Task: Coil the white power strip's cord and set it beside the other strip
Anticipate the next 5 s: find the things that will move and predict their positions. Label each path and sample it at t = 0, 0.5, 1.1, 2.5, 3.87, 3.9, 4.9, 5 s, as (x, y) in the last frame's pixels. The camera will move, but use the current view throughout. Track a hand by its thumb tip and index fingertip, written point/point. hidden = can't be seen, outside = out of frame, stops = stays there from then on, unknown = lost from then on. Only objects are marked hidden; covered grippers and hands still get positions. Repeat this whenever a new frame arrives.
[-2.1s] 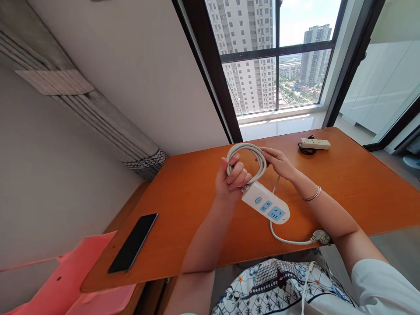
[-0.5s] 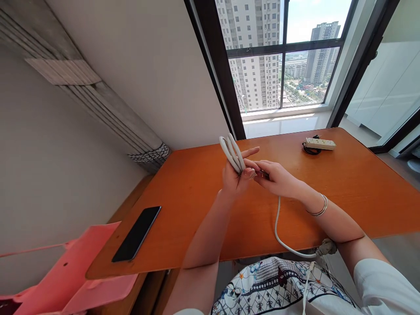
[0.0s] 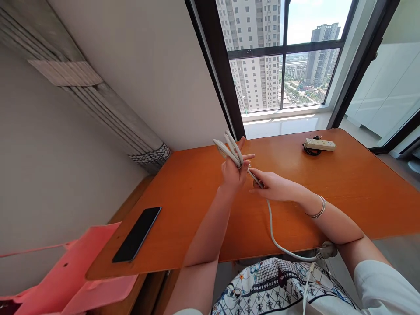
white power strip with blue sockets and white cord: (235, 157) (229, 150) (263, 195) (268, 194) (266, 198) (266, 198) (237, 169) (237, 171)
right hand: (250, 192)/(247, 183) (258, 185)/(253, 175) (268, 156)/(268, 154) (266, 155)/(264, 142) (271, 146)/(269, 154) (272, 145)/(269, 153) (266, 165)/(258, 152) (267, 164)/(261, 149)

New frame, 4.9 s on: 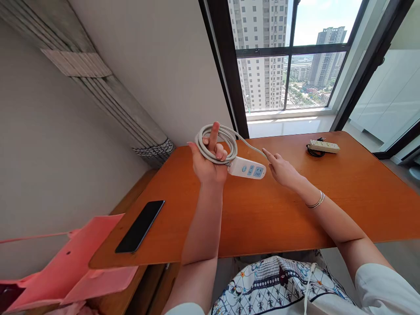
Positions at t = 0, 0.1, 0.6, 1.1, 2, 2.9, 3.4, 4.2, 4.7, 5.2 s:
white power strip with blue sockets and white cord: (242, 166) (241, 168) (248, 169) (248, 168) (267, 193) (267, 188) (262, 174) (273, 163) (271, 161) (268, 160)
left hand: (183, 133)/(208, 145) (189, 132)/(211, 145) (224, 136)/(235, 149) (232, 145)/(240, 145) (267, 166)/(276, 177) (260, 145)/(265, 153) (228, 137)/(239, 142) (266, 151)/(270, 155) (262, 152)/(267, 163) (244, 142)/(256, 151)
right hand: (270, 164)/(263, 151) (271, 163)/(265, 148) (270, 173)/(259, 164) (268, 172)/(264, 176) (271, 169)/(264, 164) (273, 145)/(273, 156) (270, 155)/(259, 167) (282, 145)/(281, 148) (277, 143)/(270, 157) (272, 148)/(269, 153)

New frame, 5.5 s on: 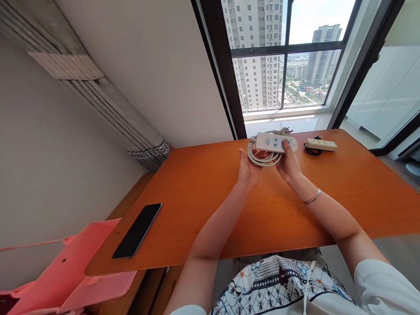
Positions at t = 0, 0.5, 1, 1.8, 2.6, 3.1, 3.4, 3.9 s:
white power strip with blue sockets and white cord: (272, 144) (267, 147) (267, 153) (269, 149) (335, 172) (333, 168) stops
left hand: (239, 144)/(256, 150) (229, 148)/(244, 163) (237, 151)/(251, 151) (238, 152)/(247, 154) (255, 157)/(255, 156) (256, 158)/(256, 157) stops
right hand: (282, 139)/(277, 139) (279, 141)/(270, 143) (278, 153)/(273, 148) (279, 147)/(276, 146) (342, 166)/(341, 169) (341, 164)/(342, 167) (346, 166)/(354, 167) (339, 160)/(343, 155)

